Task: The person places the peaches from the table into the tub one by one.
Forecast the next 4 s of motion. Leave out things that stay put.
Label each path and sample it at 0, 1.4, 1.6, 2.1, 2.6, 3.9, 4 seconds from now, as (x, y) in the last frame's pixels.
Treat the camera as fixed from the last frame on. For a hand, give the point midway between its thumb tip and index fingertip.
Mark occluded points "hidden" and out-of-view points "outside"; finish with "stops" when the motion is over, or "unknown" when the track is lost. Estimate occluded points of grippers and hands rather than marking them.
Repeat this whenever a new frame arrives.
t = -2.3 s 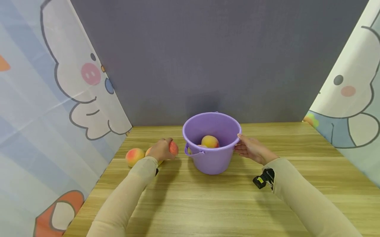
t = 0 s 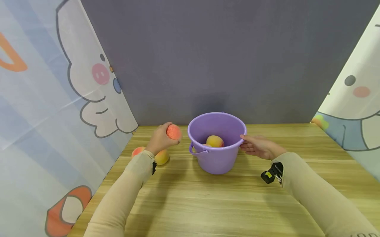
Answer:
yellow and pink peach: (173, 133) (180, 122) (180, 121) (183, 119) (188, 119) (207, 121) (208, 121)
left hand: (174, 134) (181, 121) (181, 119) (183, 116) (189, 115) (209, 117) (210, 118)

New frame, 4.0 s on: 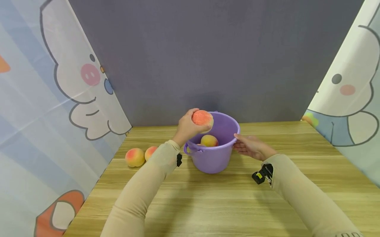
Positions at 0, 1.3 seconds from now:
yellow and pink peach: (202, 121) (209, 126)
left hand: (204, 118) (212, 126)

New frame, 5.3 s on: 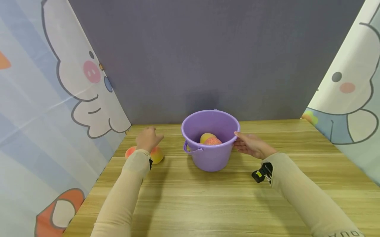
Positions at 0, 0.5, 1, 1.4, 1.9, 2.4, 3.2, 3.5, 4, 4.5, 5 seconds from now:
yellow and pink peach: (156, 155) (156, 155) (155, 154) (155, 154) (154, 154) (157, 155) (170, 134) (171, 131) (173, 126) (178, 120) (193, 115)
left hand: (156, 134) (153, 143) (152, 148) (155, 153) (155, 153) (157, 156) (169, 132) (170, 129) (171, 124) (179, 117) (196, 112)

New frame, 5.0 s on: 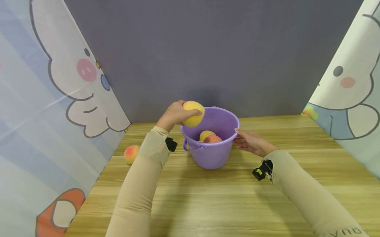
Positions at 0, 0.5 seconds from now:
yellow and pink peach: (192, 114) (209, 109)
left hand: (195, 110) (212, 105)

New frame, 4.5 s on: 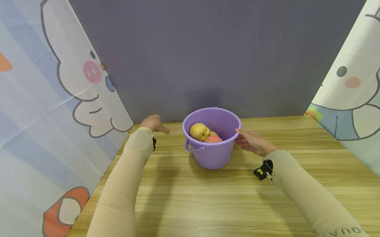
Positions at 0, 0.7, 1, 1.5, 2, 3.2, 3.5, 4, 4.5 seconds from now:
yellow and pink peach: (138, 154) (138, 154) (138, 154) (140, 154) (139, 154) (140, 153) (140, 155) (141, 159) (143, 162)
left hand: (162, 132) (139, 136) (137, 139) (137, 156) (136, 155) (136, 151) (135, 153) (138, 158) (142, 161)

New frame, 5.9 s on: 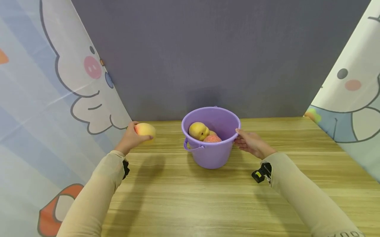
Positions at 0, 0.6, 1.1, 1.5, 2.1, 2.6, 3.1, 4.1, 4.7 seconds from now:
yellow and pink peach: (144, 132) (140, 124) (146, 121) (155, 121) (170, 118) (177, 115) (187, 111) (206, 108) (211, 110)
left hand: (142, 130) (136, 121) (142, 117) (152, 117) (167, 115) (175, 111) (185, 106) (208, 103) (210, 106)

